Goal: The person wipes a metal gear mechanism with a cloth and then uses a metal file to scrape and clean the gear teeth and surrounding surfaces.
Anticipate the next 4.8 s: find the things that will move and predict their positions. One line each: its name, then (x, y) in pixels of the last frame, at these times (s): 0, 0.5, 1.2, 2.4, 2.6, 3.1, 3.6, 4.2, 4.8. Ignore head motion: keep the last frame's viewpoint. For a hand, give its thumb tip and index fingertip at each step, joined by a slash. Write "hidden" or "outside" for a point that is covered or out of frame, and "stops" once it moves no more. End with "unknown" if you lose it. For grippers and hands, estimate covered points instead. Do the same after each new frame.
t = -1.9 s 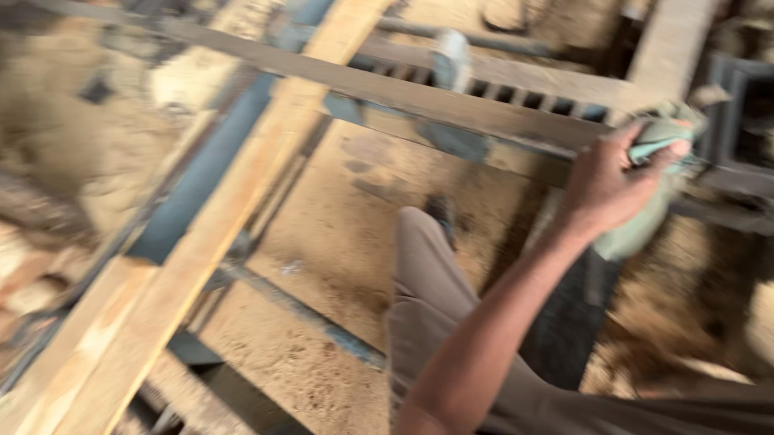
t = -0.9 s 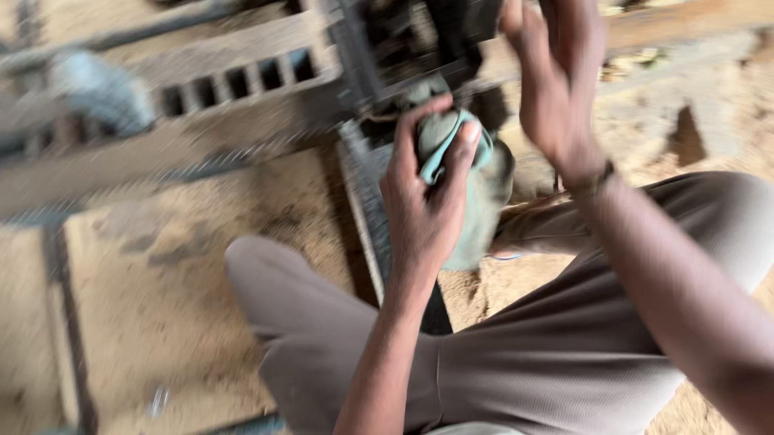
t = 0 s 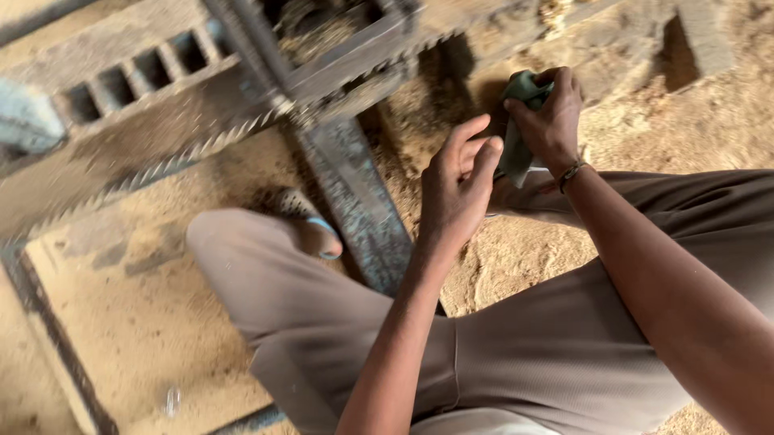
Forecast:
green cloth rag: (521, 121) (472, 151) (381, 175) (444, 9) outside (594, 114) outside outside outside
left hand: (497, 143)/(486, 121) (465, 143)/(410, 122) (351, 167)/(371, 160) outside outside outside (565, 10)/outside outside (566, 36)/outside
right hand: (510, 103)/(543, 83) (458, 116)/(458, 111) (372, 186)/(362, 153) (449, 16)/(446, 1) outside (679, 50)/(669, 34) outside outside outside

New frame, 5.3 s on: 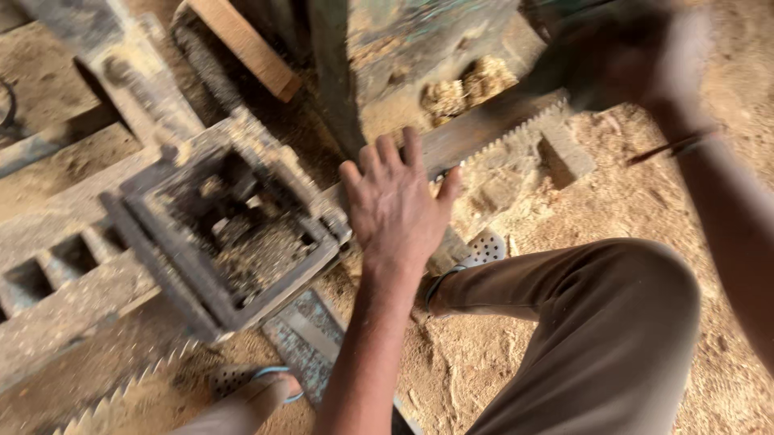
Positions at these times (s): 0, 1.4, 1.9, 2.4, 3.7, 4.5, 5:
green cloth rag: (593, 54) (417, 226) (414, 275) (372, 323) (53, 414) outside outside
left hand: (458, 167)/(402, 125) (304, 413)/(251, 364) (259, 314)/(182, 277) (398, 406)/(323, 343) (152, 315)/(112, 300) outside outside
right hand: (576, 53)/(582, 42) (420, 231)/(378, 195) (411, 262)/(386, 253) (388, 305)/(365, 263) (293, 351)/(278, 342) (308, 345)/(290, 333) (234, 411)/(225, 407)

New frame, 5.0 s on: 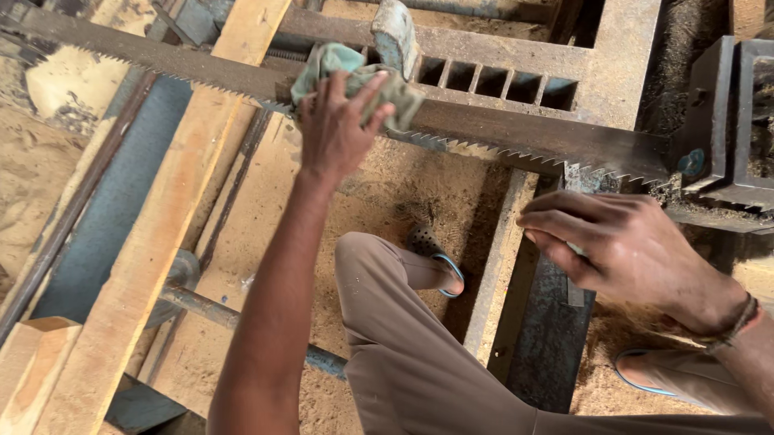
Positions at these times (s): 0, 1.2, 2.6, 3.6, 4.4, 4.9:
green cloth rag: (357, 87) (603, 252) (672, 260) (542, 281) (723, 244) (667, 234)
thin flat metal blade (file): (574, 239) (574, 239) (544, 203) (524, 183) (597, 203) (642, 258)
left hand: (386, 109)/(376, 76) (615, 251)/(615, 249) (541, 240)/(523, 228) (493, 211)/(501, 226) (565, 230)/(573, 240) (625, 271)/(623, 273)
right hand: (552, 234)/(536, 226) (637, 230)/(620, 219) (673, 249)/(693, 242) (552, 289)/(501, 284) (664, 204)/(645, 200) (672, 242)/(652, 247)

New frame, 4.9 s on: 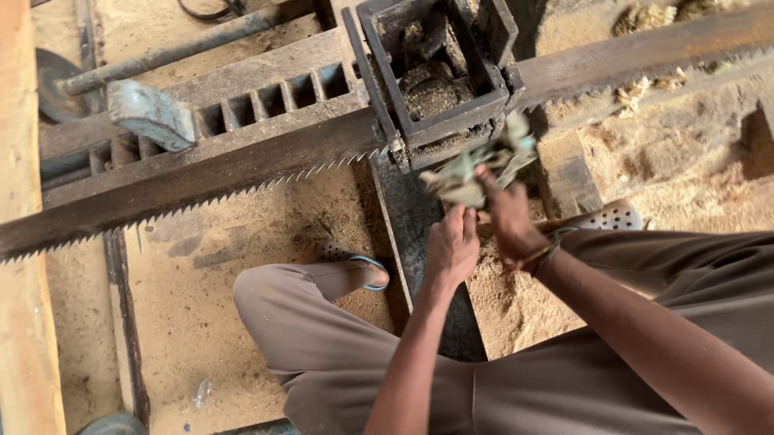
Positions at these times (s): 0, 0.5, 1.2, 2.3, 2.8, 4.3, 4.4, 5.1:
green cloth rag: (481, 169) (567, 137) (515, 147) (426, 197) (418, 203) (394, 252) (408, 279) (427, 268)
thin flat metal blade (file): (474, 199) (483, 191) (474, 194) (435, 216) (423, 212) (363, 239) (364, 236) (514, 182)
left hand: (471, 216)/(473, 217) (420, 253)/(424, 259) (441, 232)/(442, 243) (433, 189)/(433, 183) (344, 191)/(372, 177) (309, 206)/(319, 200) (315, 204)/(323, 198) (437, 182)/(440, 187)
right hand: (487, 174)/(480, 184) (559, 112)/(549, 125) (511, 141)/(495, 153) (440, 226)/(428, 205) (439, 231)/(434, 223) (430, 261)/(418, 247) (445, 279)/(430, 258) (544, 175)/(536, 193)

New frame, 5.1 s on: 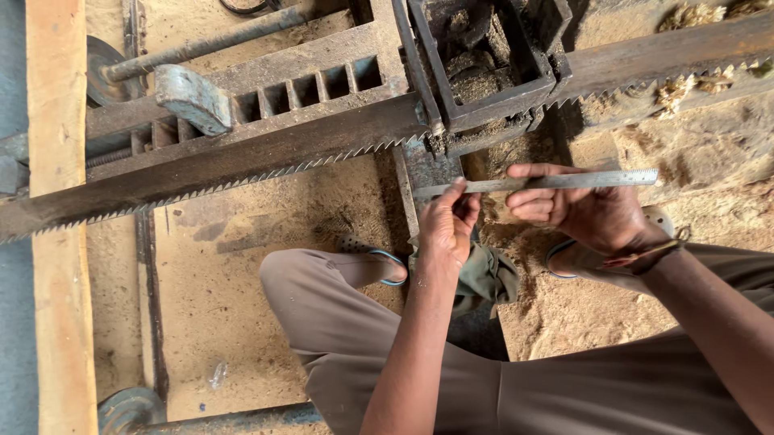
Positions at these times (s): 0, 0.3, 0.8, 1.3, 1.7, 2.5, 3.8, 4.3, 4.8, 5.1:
thin flat metal blade (file): (538, 184) (547, 206) (559, 169) (625, 127) (625, 124) (595, 124) (596, 125) (551, 140) (573, 129) (558, 136)
left hand: (458, 182)/(461, 188) (501, 187)/(516, 211) (515, 172)/(527, 165) (535, 129)/(557, 129) (533, 125)/(554, 126) (507, 131)/(540, 130) (516, 131)/(543, 127) (451, 150)/(483, 143) (496, 136)/(520, 128) (480, 141)/(504, 137)
right hand: (571, 177)/(562, 195) (548, 221)/(526, 208) (598, 188)/(592, 181) (680, 131)/(665, 129) (672, 130)/(666, 130) (648, 132)/(636, 130) (644, 131)/(642, 129) (574, 153)/(571, 146) (613, 133)/(606, 136) (594, 142)/(591, 146)

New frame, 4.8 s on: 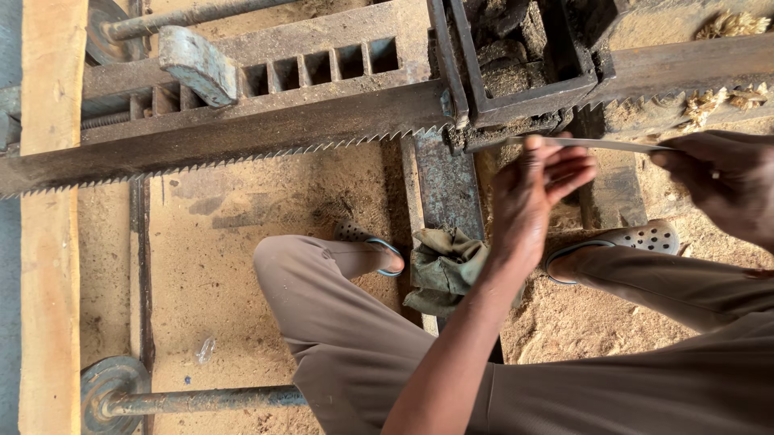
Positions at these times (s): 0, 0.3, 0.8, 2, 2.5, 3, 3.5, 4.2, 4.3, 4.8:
thin flat metal blade (file): (623, 146) (606, 152) (603, 150) (589, 153) (592, 161) (644, 156) (619, 167) (607, 173) (631, 166) (657, 150)
left hand: (542, 142)/(567, 138) (524, 145)/(549, 144) (514, 148)/(544, 149) (507, 153)/(533, 152) (497, 151)/(536, 156) (491, 169)/(517, 179) (452, 156)/(457, 144) (461, 150)/(465, 143) (465, 150)/(468, 146) (468, 149)/(471, 146)
right hand: (662, 156)/(652, 158) (641, 163)/(635, 166) (645, 166)/(642, 165) (641, 183)/(642, 180) (621, 178)/(618, 173) (632, 165)/(624, 152) (594, 173)/(593, 159) (566, 180)/(560, 157) (606, 176)/(594, 159) (663, 157)/(652, 152)

